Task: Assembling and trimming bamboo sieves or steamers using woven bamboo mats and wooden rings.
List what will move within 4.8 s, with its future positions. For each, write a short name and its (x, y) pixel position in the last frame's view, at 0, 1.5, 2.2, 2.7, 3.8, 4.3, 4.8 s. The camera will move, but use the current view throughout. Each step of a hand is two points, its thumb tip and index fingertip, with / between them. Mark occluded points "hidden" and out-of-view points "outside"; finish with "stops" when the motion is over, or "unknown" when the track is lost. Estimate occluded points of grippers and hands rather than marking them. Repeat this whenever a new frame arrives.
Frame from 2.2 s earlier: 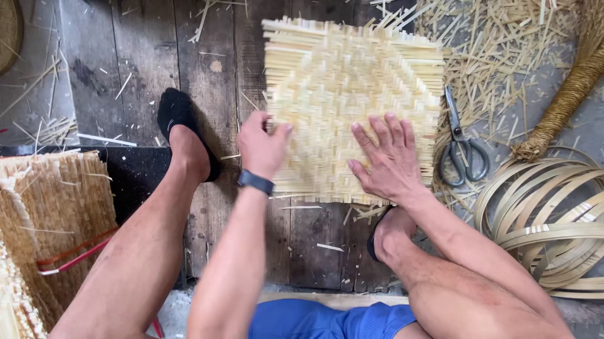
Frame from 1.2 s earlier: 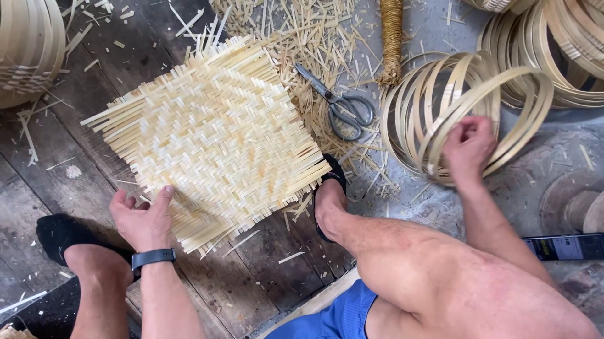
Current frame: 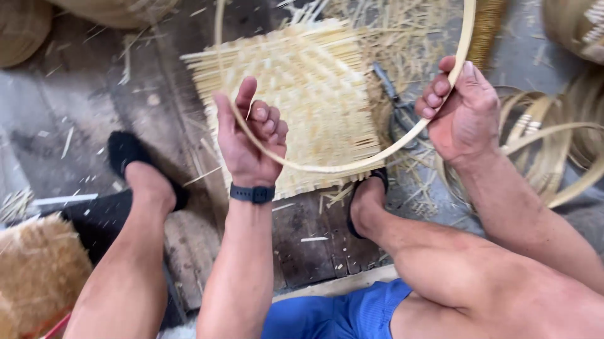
woven bamboo mat: (288, 108) (288, 108) (288, 108) (288, 108) (290, 113) (290, 115) (275, 114)
bamboo ring: (344, 52) (283, 107) (281, 109) (282, 112) (291, 113) (291, 116) (275, 114)
left hand: (221, 94)/(250, 80) (221, 138)/(210, 128) (222, 139)/(215, 139) (224, 141)/(218, 139) (263, 44)/(259, 56) (246, 41)/(248, 48) (184, 116)/(177, 116)
right hand: (473, 61)/(452, 68) (347, 97)/(345, 75) (344, 98)/(345, 92) (344, 101)/(346, 94) (273, 33)/(275, 26) (324, 55)/(333, 79) (377, 26)/(388, 36)

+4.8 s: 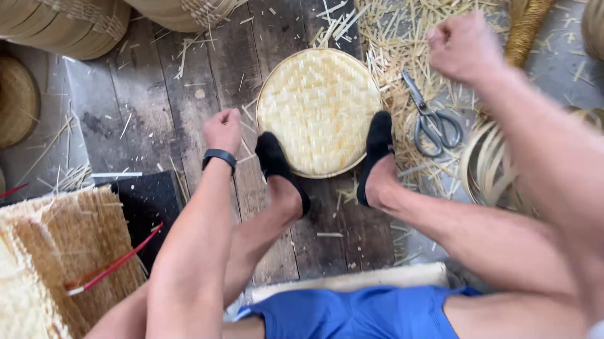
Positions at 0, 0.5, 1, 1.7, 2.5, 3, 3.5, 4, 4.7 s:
woven bamboo mat: (319, 113) (322, 125) (343, 121) (335, 126) (333, 128) (330, 128) (331, 130) (322, 133) (326, 130)
bamboo ring: (319, 113) (322, 125) (343, 118) (335, 126) (333, 128) (330, 128) (331, 130) (322, 133) (326, 130)
round wooden mold with handle: hidden hidden (331, 94) (334, 124) (335, 124) (333, 123) (333, 127) (323, 132) (328, 128)
large metal scissors: (428, 117) (428, 117) (428, 117) (429, 125) (408, 118) (411, 111) (410, 113) (403, 108) (380, 93)
left hand: (236, 107)/(230, 106) (247, 125)/(254, 132) (204, 108)/(239, 89) (344, 79)/(289, 103) (370, 130)/(351, 89) (364, 147)/(363, 101) (354, 162)/(372, 120) (364, 138)/(321, 119) (363, 156)/(342, 117)
right hand: (433, 33)/(444, 43) (395, 119)/(398, 118) (439, 73)/(410, 71) (429, 148)/(453, 131) (411, 125)/(427, 124) (420, 113)/(431, 116) (417, 117)/(435, 116) (407, 116)/(428, 109) (380, 103)/(409, 86)

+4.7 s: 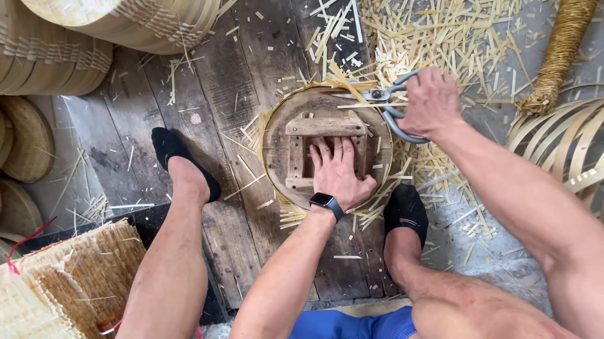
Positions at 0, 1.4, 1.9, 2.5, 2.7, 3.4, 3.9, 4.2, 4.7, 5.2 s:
large metal scissors: (385, 100) (400, 103) (402, 102) (379, 96) (417, 99) (404, 105) (404, 105) (399, 102) (397, 102) (447, 83)
left hand: (369, 178)/(342, 135) (368, 142)/(315, 117) (357, 163)/(327, 116) (349, 178)/(343, 123) (344, 170)/(327, 133) (363, 164)/(323, 127) (356, 184)/(336, 136) (349, 195)/(338, 142) (332, 206)/(346, 155) (330, 113)/(324, 116)
right hand: (387, 110)/(421, 86) (402, 116)/(434, 95) (405, 115)/(439, 103) (386, 100)/(415, 83) (420, 109)/(449, 111) (406, 115)/(435, 105) (410, 111)/(437, 103) (408, 105)/(433, 100) (417, 98)/(430, 97) (446, 116)/(473, 91)

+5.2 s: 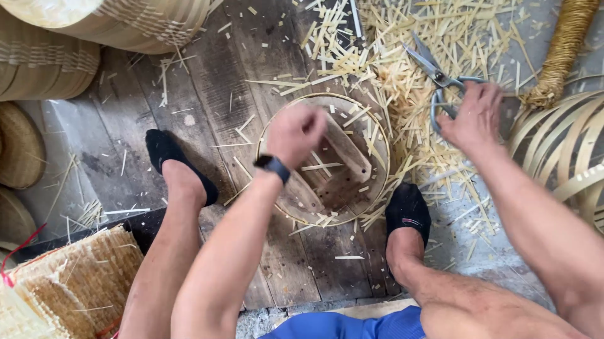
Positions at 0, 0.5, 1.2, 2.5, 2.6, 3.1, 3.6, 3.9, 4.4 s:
woven bamboo mat: (324, 160) (330, 158) (323, 162) (300, 148) (290, 128) (279, 132) (306, 146) (322, 101) (50, 17)
bamboo ring: (324, 160) (330, 158) (323, 162) (306, 150) (295, 129) (279, 132) (306, 146) (322, 101) (51, 19)
round wooden mold with handle: (324, 160) (332, 158) (323, 162) (328, 170) (354, 161) (367, 155) (379, 194) (348, 191) (332, 153)
left hand: (323, 117)/(318, 120) (344, 94)/(334, 96) (264, 149)/(262, 150) (283, 207)/(263, 169) (267, 189)/(250, 154) (185, 108)/(198, 115) (385, 179)/(368, 145) (319, 192)/(337, 171) (86, 33)/(99, 11)
right hand: (442, 116)/(469, 90) (383, 142)/(389, 143) (382, 167)/(386, 160) (376, 142)/(337, 119) (437, 130)/(374, 115) (406, 144)/(371, 141) (392, 183)/(389, 184) (392, 183)/(394, 187) (394, 192)/(399, 198)

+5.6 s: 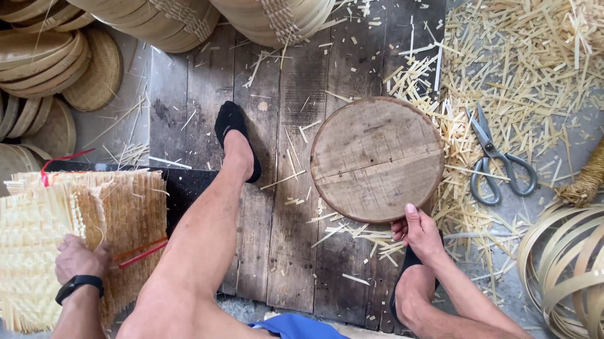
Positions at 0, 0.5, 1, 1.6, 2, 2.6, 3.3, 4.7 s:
bunch of woven bamboo mats: hidden (47, 214) (105, 183) (114, 186) (120, 170) (178, 163) stops
woven bamboo mat: hidden hidden (102, 180) (122, 152) (120, 168) (116, 162) (133, 127) (369, 150)
right hand: (410, 207)/(398, 221) (405, 208)/(395, 224) (405, 208)/(397, 222) (405, 208)/(399, 223) (403, 209)/(399, 223) (404, 208)/(399, 221) (403, 211)/(399, 221) (365, 193)/(367, 161)

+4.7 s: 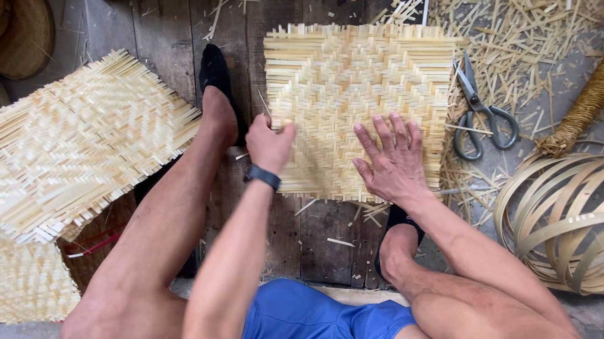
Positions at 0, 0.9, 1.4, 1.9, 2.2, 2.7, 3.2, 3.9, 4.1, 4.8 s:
woven bamboo mat: (357, 113) (360, 111) (359, 109) (367, 127) stops
bamboo ring: hidden hidden outside (584, 165) (540, 88) (455, 77) (410, 105) (367, 95) (366, 114) (366, 118)
left hand: (297, 129)/(285, 131) (299, 126)/(292, 123) (308, 122)/(279, 103) (337, 96)/(305, 68) (357, 74)/(362, 63) (342, 135)/(352, 141) (279, 80)/(306, 94) (278, 92)/(275, 89) (292, 115)/(286, 108) (297, 122)/(293, 118)
right hand: (355, 162)/(358, 126) (403, 158)/(418, 124) outside unknown

